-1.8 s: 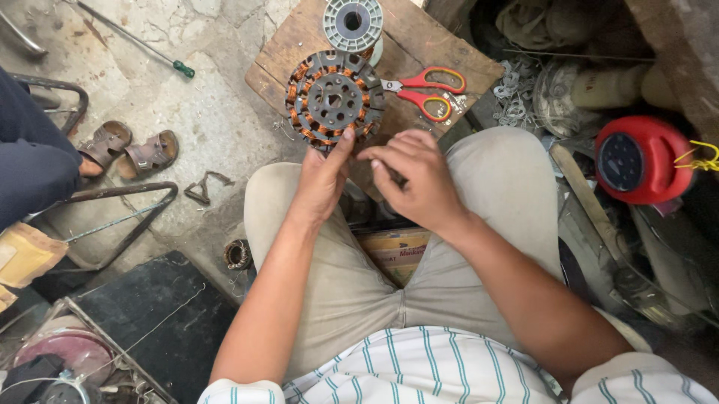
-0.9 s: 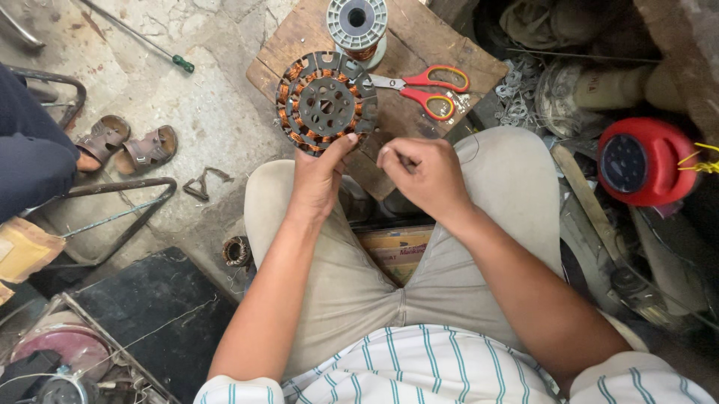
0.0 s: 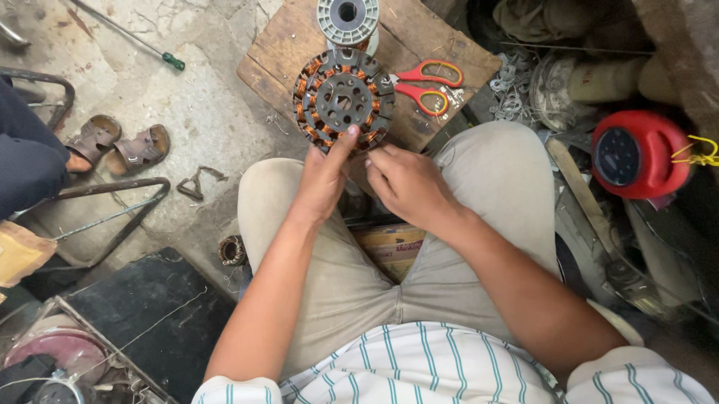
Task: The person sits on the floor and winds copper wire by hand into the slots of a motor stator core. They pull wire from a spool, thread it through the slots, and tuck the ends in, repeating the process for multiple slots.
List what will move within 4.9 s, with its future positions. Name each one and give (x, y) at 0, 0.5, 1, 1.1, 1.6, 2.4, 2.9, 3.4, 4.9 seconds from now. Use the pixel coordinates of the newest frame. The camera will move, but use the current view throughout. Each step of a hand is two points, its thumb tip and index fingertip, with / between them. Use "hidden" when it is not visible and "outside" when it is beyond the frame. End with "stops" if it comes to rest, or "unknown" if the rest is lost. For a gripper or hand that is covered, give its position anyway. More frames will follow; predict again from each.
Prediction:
thin copper wire strand: (367, 156) (379, 142) (378, 136) (379, 136) (381, 152) (377, 143) (384, 140) (379, 140) (376, 156)
left hand: (350, 132)/(356, 117) (357, 135)/(357, 122) (362, 143)/(351, 119) (358, 140)/(348, 118) (365, 145)/(364, 127) (361, 139)/(365, 124) (368, 146)/(357, 122) (360, 141)/(355, 119) (357, 132)/(361, 119)
right hand: (371, 167)/(376, 167) (394, 136)/(381, 150) (388, 137)/(398, 150) (386, 139)/(392, 154) (378, 156)/(377, 164) (392, 140)/(378, 148) (391, 142)/(392, 155) (384, 146)/(396, 156) (383, 160)/(379, 168)

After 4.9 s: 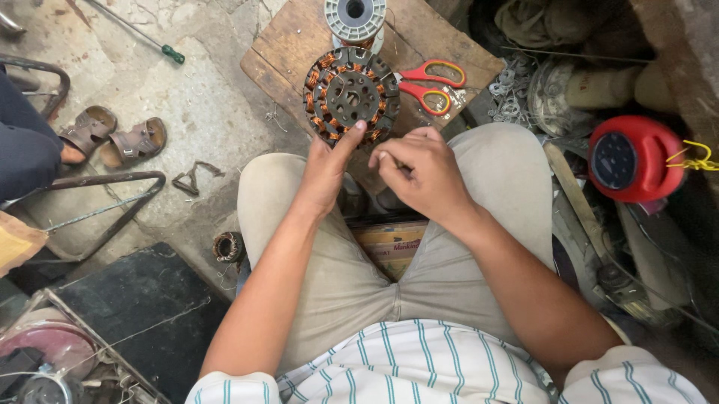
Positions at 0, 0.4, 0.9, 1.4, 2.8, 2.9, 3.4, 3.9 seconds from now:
round motor stator with copper coils: (352, 99) (355, 103) (341, 99) (344, 102) (365, 100) (366, 103) (356, 102) (337, 98)
thin copper wire strand: (376, 151) (388, 131) (376, 138) (377, 141) (384, 149) (390, 150) (388, 139) (381, 137)
left hand: (358, 128)/(361, 116) (375, 148)/(364, 117) (361, 135)/(351, 113) (361, 139)/(353, 114) (369, 138)/(371, 124) (372, 140)/(371, 126) (375, 146)/(364, 117) (357, 138)/(347, 110)
right hand: (383, 156)/(379, 164) (393, 130)/(409, 147) (379, 143)/(391, 155) (377, 144)/(385, 153) (393, 158)/(387, 158) (398, 150)/(394, 151) (397, 141)/(409, 145) (392, 143)/(406, 151)

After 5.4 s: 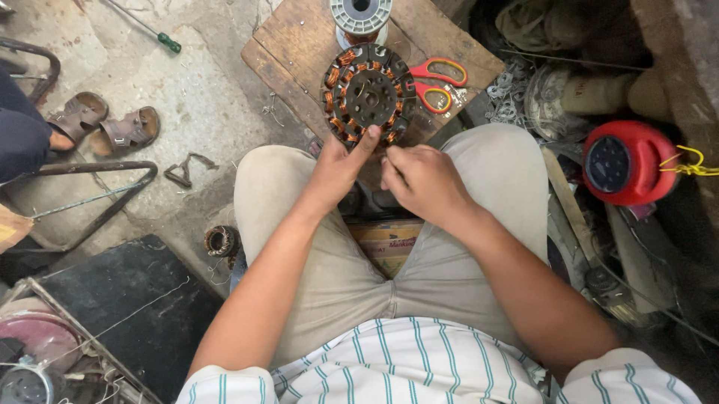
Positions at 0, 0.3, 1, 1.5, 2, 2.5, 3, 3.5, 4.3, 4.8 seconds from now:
round motor stator with copper coils: (368, 97) (368, 96) (375, 103) (347, 93) (367, 100) (364, 92) (374, 96) (370, 98) (356, 95) (356, 95)
thin copper wire strand: (385, 153) (387, 154) (401, 137) (392, 130) (394, 148) (379, 150) (397, 148) (398, 137) (393, 136) (390, 137)
left hand: (373, 131)/(379, 119) (375, 131)/(379, 120) (382, 140)/(378, 119) (365, 133)/(354, 105) (370, 139)/(372, 110) (371, 125)/(376, 114) (379, 132)/(381, 116) (386, 148)/(377, 120) (377, 141)/(367, 111) (375, 142)/(364, 110)
right hand: (385, 165)/(393, 172) (391, 162)/(393, 160) (403, 139)/(407, 140) (403, 135)/(420, 142) (393, 148)/(401, 154) (384, 164)/(388, 159) (403, 149)/(398, 156) (407, 136)/(425, 149) (398, 137)/(419, 157) (394, 140)/(414, 159)

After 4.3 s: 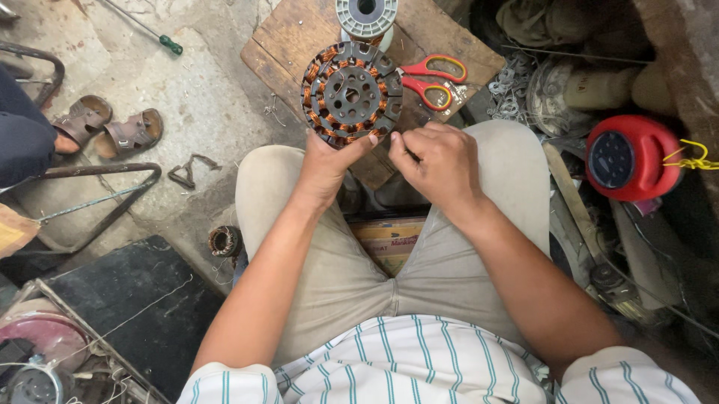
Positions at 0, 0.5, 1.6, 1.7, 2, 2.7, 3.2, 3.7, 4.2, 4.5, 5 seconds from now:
round motor stator with copper coils: (352, 94) (351, 95) (363, 92) (364, 92) (364, 95) (346, 92) (349, 87) (347, 92) (352, 96) (354, 92) (324, 82)
thin copper wire strand: (389, 135) (386, 136) (378, 150) (378, 150) (388, 143) (383, 128) (380, 126) (379, 133) (391, 126) (397, 72) (362, 48)
left hand: (373, 140)/(363, 110) (372, 141)/(361, 109) (369, 126)/(371, 111) (369, 126)/(371, 111) (367, 124)/(362, 102) (368, 135)/(353, 101) (358, 130)/(354, 109) (369, 136)/(356, 101) (367, 135)/(358, 109) (367, 129)/(360, 104) (342, 114)/(331, 84)
right hand: (393, 135)/(416, 156) (390, 138)/(410, 157) (382, 161)/(386, 158) (383, 160)/(384, 155) (393, 146)/(392, 141) (394, 133)/(401, 126) (394, 130)/(402, 125) (387, 137)/(396, 133) (411, 121)/(408, 114) (411, 43)/(409, 30) outside/(363, 18)

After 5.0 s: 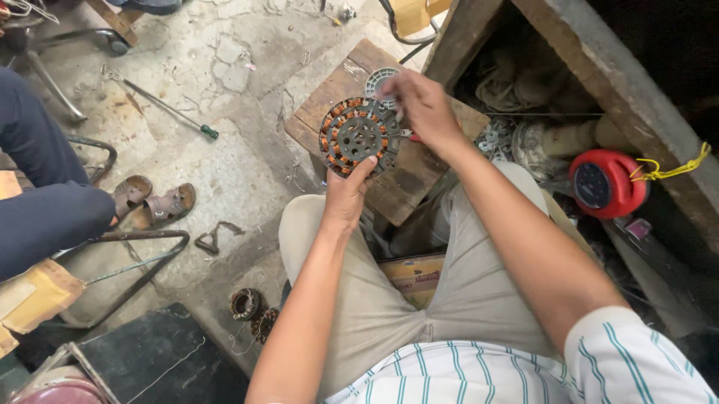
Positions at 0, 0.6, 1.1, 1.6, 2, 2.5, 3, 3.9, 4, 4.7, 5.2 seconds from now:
round motor stator with copper coils: (358, 138) (359, 136) (355, 134) (355, 135) (355, 139) (367, 139) (304, 142) (361, 148) (363, 149) (371, 152) (378, 152)
thin copper wire strand: (388, 112) hidden hidden hidden hidden hidden hidden (412, 187) (410, 193) (402, 180) (402, 183)
left hand: (373, 159)/(363, 139) (372, 161)/(360, 136) (367, 157)/(359, 140) (364, 156)/(359, 138) (363, 162)/(359, 142) (372, 164)/(368, 143) (316, 166)/(312, 146) (373, 174)/(365, 155) (377, 177)/(368, 154) (385, 177)/(381, 160) (375, 170)/(377, 156)
right hand: (399, 80)/(387, 94) (459, 1)/(433, 6) (521, 102)/(493, 112) (379, 7)/(382, 7) (489, 158)/(466, 162) (522, 16)/(534, 35) (307, 29)/(312, 34) (541, 192)/(526, 147) (514, 210)/(509, 144) (412, 183)/(417, 176) (416, 187)/(423, 182)

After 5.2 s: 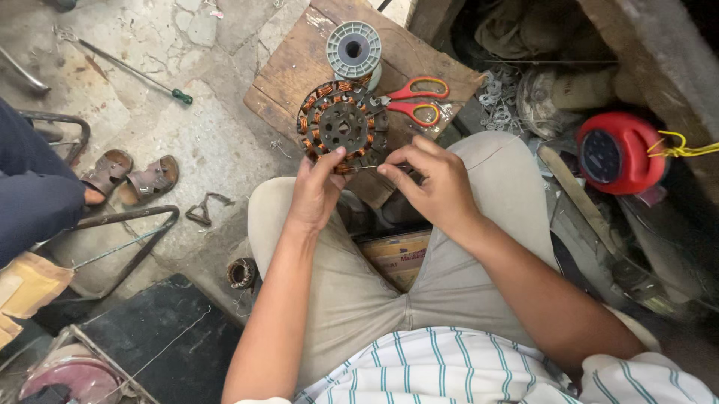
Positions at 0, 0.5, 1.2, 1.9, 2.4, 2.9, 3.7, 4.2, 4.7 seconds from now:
thin copper wire strand: (367, 167) (372, 160) (383, 165) (373, 169) (384, 143) (373, 168) (369, 173) (385, 147) (375, 165)
left hand: (338, 150)/(343, 131) (354, 161)/(344, 142) (346, 155)/(350, 135) (356, 160)/(356, 145) (368, 167)/(357, 137) (354, 159)/(346, 138) (357, 154)/(358, 140) (371, 168)/(359, 142) (357, 157)/(348, 134)
right hand: (384, 172)/(393, 165) (386, 164)/(388, 161) (375, 167)/(375, 166) (382, 174)/(374, 182) (399, 142)/(387, 155) (377, 174)/(387, 177) (379, 180)/(368, 182) (404, 142)/(395, 160) (378, 169)/(390, 176)

